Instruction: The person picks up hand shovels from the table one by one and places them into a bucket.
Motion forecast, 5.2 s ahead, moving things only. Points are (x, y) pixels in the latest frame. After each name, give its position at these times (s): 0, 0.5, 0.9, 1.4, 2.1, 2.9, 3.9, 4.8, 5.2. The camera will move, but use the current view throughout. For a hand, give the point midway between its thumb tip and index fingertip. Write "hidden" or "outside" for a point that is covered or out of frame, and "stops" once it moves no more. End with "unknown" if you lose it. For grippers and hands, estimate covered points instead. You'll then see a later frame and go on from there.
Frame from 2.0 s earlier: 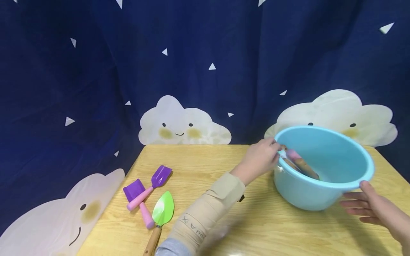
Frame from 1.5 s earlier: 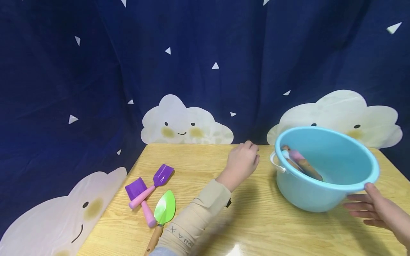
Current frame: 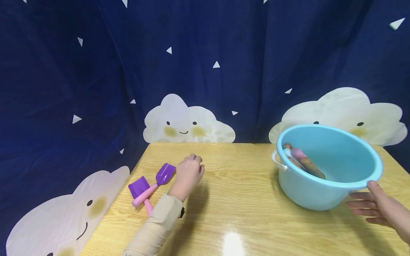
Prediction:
purple toy shovel with pink handle: (158, 184) (158, 184) (158, 184) (158, 184) (163, 183) (172, 171) (204, 149) (222, 144) (232, 141)
left hand: (203, 163) (186, 170) (172, 180) (153, 192) (148, 197) (157, 186) (185, 161) (202, 153) (211, 148)

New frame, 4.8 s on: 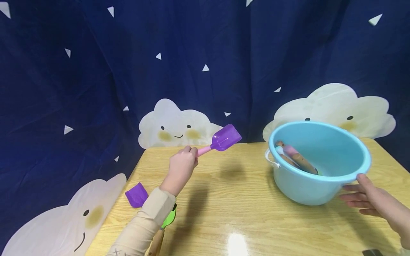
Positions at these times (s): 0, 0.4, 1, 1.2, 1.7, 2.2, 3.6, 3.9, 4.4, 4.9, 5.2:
purple toy shovel with pink handle: (212, 146) (222, 143) (240, 139) (247, 139) (267, 145) (285, 151) (312, 168) (311, 168) (324, 171) stops
left hand: (196, 156) (204, 151) (220, 145) (227, 143) (244, 146) (263, 146) (302, 160) (284, 154) (258, 154) (239, 159) (229, 164)

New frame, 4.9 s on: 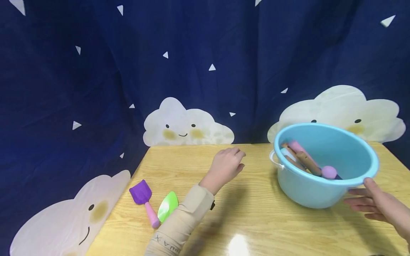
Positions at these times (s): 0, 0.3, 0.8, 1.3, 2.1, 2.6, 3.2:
left hand: (244, 159) (234, 164) (218, 171) (198, 181) (168, 195) (153, 211) (154, 215)

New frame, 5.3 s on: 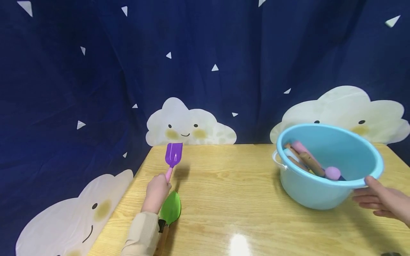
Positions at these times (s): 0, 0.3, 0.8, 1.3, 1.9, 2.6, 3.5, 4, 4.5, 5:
purple toy shovel with pink handle: (171, 167) (187, 155) (212, 143) (222, 139) (241, 137) (271, 142) (308, 154) (320, 166) stops
left hand: (169, 183) (182, 171) (205, 157) (214, 153) (231, 150) (256, 152) (301, 154) (314, 162) (313, 168) (271, 166)

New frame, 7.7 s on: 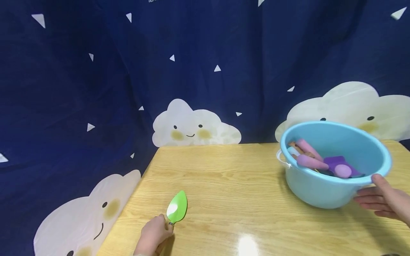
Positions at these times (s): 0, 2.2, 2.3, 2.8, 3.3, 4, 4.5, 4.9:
green trowel with wooden handle: (172, 222) (202, 178) (203, 176) (219, 166) (235, 157) (252, 147) (265, 143) (276, 142)
left hand: (170, 228) (199, 187) (201, 185) (216, 176) (231, 165) (245, 157) (256, 152) (265, 151)

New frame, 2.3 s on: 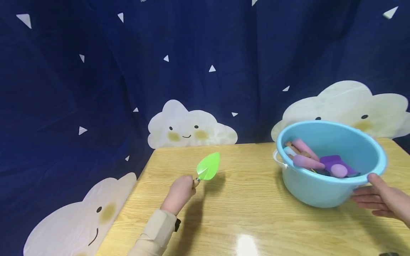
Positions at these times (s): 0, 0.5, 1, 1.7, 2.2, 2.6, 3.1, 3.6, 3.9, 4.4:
green trowel with wooden handle: (199, 178) (215, 168) (231, 158) (248, 149) (261, 145) (272, 143) (290, 144) (305, 147) (308, 152) (314, 156)
left hand: (198, 187) (212, 178) (228, 167) (241, 159) (252, 153) (261, 151) (280, 154) (297, 155) (300, 157) (313, 157)

